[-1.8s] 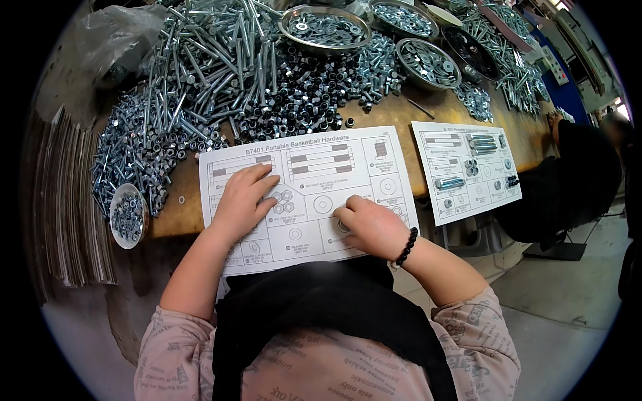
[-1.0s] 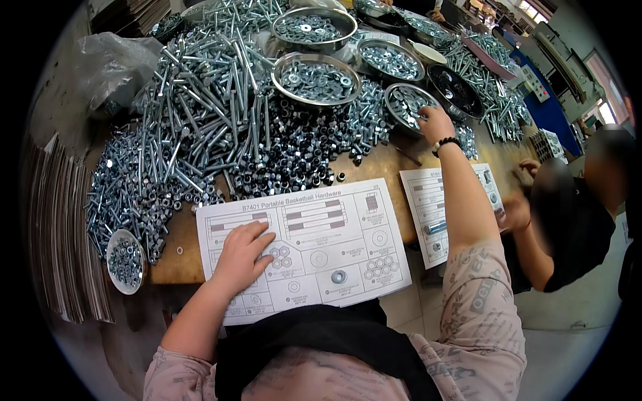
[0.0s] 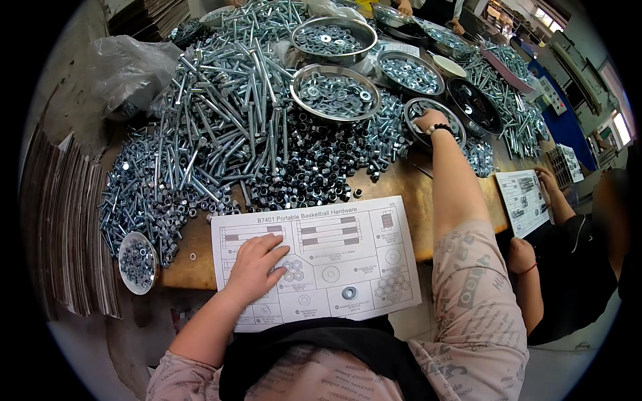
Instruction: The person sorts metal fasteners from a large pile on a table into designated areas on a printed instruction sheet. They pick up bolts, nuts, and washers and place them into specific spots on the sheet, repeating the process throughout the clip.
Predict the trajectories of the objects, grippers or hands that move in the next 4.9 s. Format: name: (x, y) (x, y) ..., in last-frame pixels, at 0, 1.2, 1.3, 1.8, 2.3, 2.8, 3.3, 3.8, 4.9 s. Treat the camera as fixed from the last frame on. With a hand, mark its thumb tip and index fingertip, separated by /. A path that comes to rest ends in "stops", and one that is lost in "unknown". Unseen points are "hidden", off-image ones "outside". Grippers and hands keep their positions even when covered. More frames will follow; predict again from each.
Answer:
large flat washer: (418, 121) (389, 254) stops
short hex bolt: hidden hidden hidden (398, 160) (401, 156) (389, 218) (385, 217) (386, 218) hidden
short hex bolt: hidden hidden hidden hidden (379, 156) (385, 168) (379, 221) (383, 221) hidden
left hand: (282, 271)/(285, 250) (280, 269)/(284, 247) (281, 269)/(284, 248) (298, 248)/(302, 226) (370, 161)/(376, 154) (381, 175)/(380, 171) (378, 231)/(379, 215) (382, 226)/(391, 204) (203, 193)/(211, 173)
right hand: (415, 121)/(420, 118) (392, 251)/(393, 243) (387, 259)/(391, 246) (397, 163)/(398, 153) (397, 160)/(398, 151) (398, 221)/(392, 212) (391, 214)/(388, 207) (389, 209)/(389, 204) (292, 150)/(300, 143)

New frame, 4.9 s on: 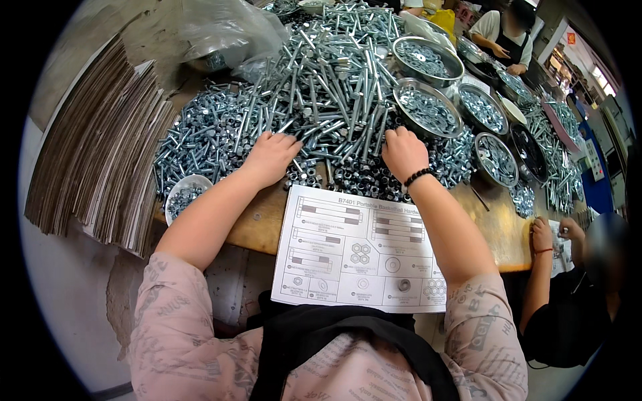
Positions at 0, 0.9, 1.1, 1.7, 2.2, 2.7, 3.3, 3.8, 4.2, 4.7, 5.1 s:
bunch of long bolts: (391, 135) (395, 127) (403, 143) (450, 201) (462, 220) (402, 235) (399, 240) (412, 233) (411, 234) (396, 234) (396, 234)
bunch of long bolts: (291, 136) (310, 124) (318, 125) (310, 124) (410, 221) (402, 220) (404, 223) (413, 222) (411, 223) (404, 223) (404, 223)
left hand: (285, 160)/(299, 144) (310, 132)/(302, 126) (307, 137)/(302, 133) (297, 112)/(303, 108) (398, 228)/(402, 213) (371, 229)/(381, 206) (372, 229)/(381, 209) (386, 242)/(391, 215) (392, 242)/(394, 213) (281, 186)/(283, 168) (278, 186)/(280, 177)
right hand: (382, 147)/(390, 143) (387, 128)/(389, 139) (398, 141)/(393, 147) (448, 196)/(440, 201) (451, 221)/(448, 219) (405, 245)/(409, 240) (398, 254)/(401, 247) (451, 215)/(430, 203) (451, 213)/(430, 202) (378, 200)/(375, 191) (312, 169)/(308, 163)

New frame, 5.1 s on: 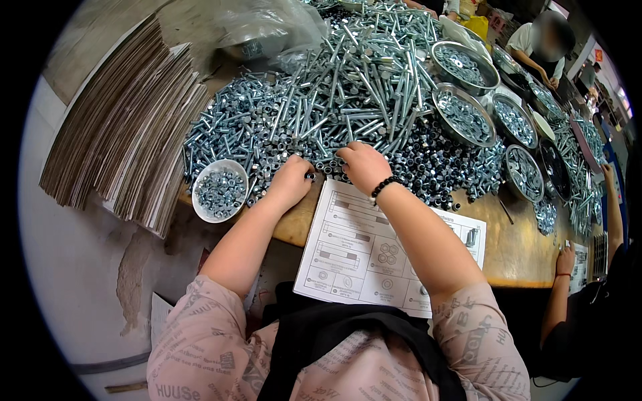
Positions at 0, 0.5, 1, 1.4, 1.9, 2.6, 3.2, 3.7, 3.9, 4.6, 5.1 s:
pair of silver hex nuts: hidden (327, 163) (325, 163) (353, 166) (394, 236) (399, 256) (395, 253) stops
pair of silver hex nuts: (309, 174) (318, 173) (307, 174) (317, 177) (322, 170) (394, 248) (383, 251) stops
left hand: (310, 179)/(313, 169) (316, 183)/(316, 170) (309, 181)/(306, 170) (317, 182)/(315, 171) (322, 175)/(325, 166) (378, 250)/(387, 241) (373, 263)/(383, 241) (355, 236)/(359, 216) (268, 174)/(266, 149) (253, 114)/(261, 103) (244, 139)/(255, 130)
right hand: (347, 164)/(343, 158) (338, 169)/(331, 167) (334, 166)/(333, 164) (354, 172)/(353, 167) (392, 239)/(392, 231) (396, 270)/(401, 254) (393, 266)/(400, 252) (401, 253)/(407, 229) (395, 247)/(398, 225) (371, 243)/(372, 228) (369, 238)/(371, 222)

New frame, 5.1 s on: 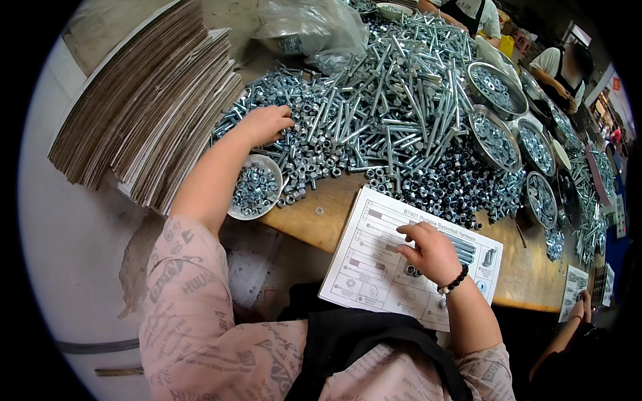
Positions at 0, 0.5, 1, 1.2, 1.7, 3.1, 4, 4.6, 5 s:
bunch of medium bolts: (286, 116) (290, 104) (348, 153) (339, 150) (378, 229) (371, 266) stops
single medium bolt: hidden hidden (341, 184) (344, 185) (353, 188) stops
small silver nut: hidden hidden hidden hidden hidden (271, 186) (347, 281) stops
left hand: (277, 135)/(290, 127) (293, 111)/(294, 104) (349, 159)/(350, 156) (329, 154)/(331, 145) (344, 179)/(354, 162) (277, 194)/(275, 183) (341, 286)/(347, 275) (339, 212)/(347, 194) (405, 206)/(416, 187)
right hand: (399, 250)/(402, 235) (392, 206)/(395, 186) (339, 168)/(345, 150) (346, 160)/(348, 154) (390, 234)/(391, 227) (422, 269)/(429, 254) (456, 268)/(462, 256) (506, 279)/(508, 272) (499, 251)/(503, 244)

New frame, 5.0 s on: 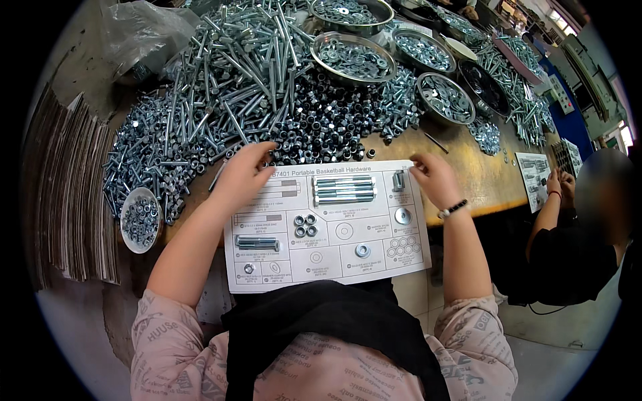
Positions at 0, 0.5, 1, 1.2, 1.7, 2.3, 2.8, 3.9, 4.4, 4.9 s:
pair of black lock nuts: hidden (377, 151) (388, 142) (389, 145) (400, 141) (413, 246) stops
pair of black lock nuts: hidden (368, 148) (377, 145) (371, 150) (377, 156) (399, 244) (398, 251) stops
pair of black lock nuts: hidden hidden hidden hidden hidden hidden hidden (416, 175) (416, 233) (407, 241)
black lock nut: hidden hidden hidden hidden hidden hidden hidden (367, 135) (393, 234) (395, 243)
left hand: (271, 170)/(275, 146) (354, 156)/(361, 153) (366, 155)/(370, 153) (361, 158)/(366, 153) (365, 157)/(373, 154) (387, 249)/(395, 243) (369, 190)/(377, 178) (350, 150)/(352, 147) (390, 240)/(388, 232) (386, 229)/(394, 224)
right hand: (410, 170)/(412, 160) (379, 156)/(378, 149) (392, 147)/(391, 140) (395, 150)/(390, 145) (397, 149)/(395, 141) (412, 254)/(411, 244) (417, 202)/(416, 193) (411, 183)/(411, 171) (415, 239)/(413, 228) (436, 184)/(436, 177)

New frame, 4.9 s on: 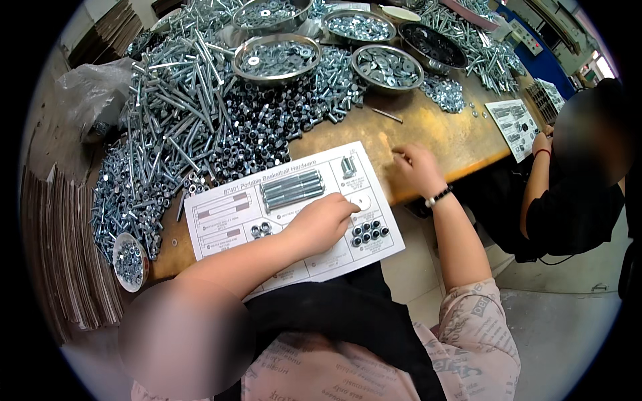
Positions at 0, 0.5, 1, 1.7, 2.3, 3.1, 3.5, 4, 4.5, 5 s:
thin metal rod: (387, 115) (387, 117) (422, 110) hidden hidden hidden hidden (408, 89) (308, 187) (314, 215)
bunch of small washers: hidden hidden hidden hidden hidden (440, 91) (435, 93) (408, 93) (303, 198) (310, 220)
left hand: (347, 219)/(356, 212) (286, 206)/(291, 195) (187, 193)/(187, 183) (176, 208)/(179, 201) (177, 204)/(180, 197) (180, 205)/(182, 197) (180, 206)/(183, 198) (257, 200)/(254, 174) (276, 181)/(312, 176) (269, 195)/(318, 188)
right hand: (398, 159)/(396, 151) (394, 119)/(393, 119) (423, 107)/(422, 108) (439, 102)/(441, 88) (441, 97)/(445, 98) (435, 87)/(439, 86) (432, 94)/(439, 91) (402, 96)/(403, 90) (319, 203)/(316, 183) (338, 215)/(329, 207)

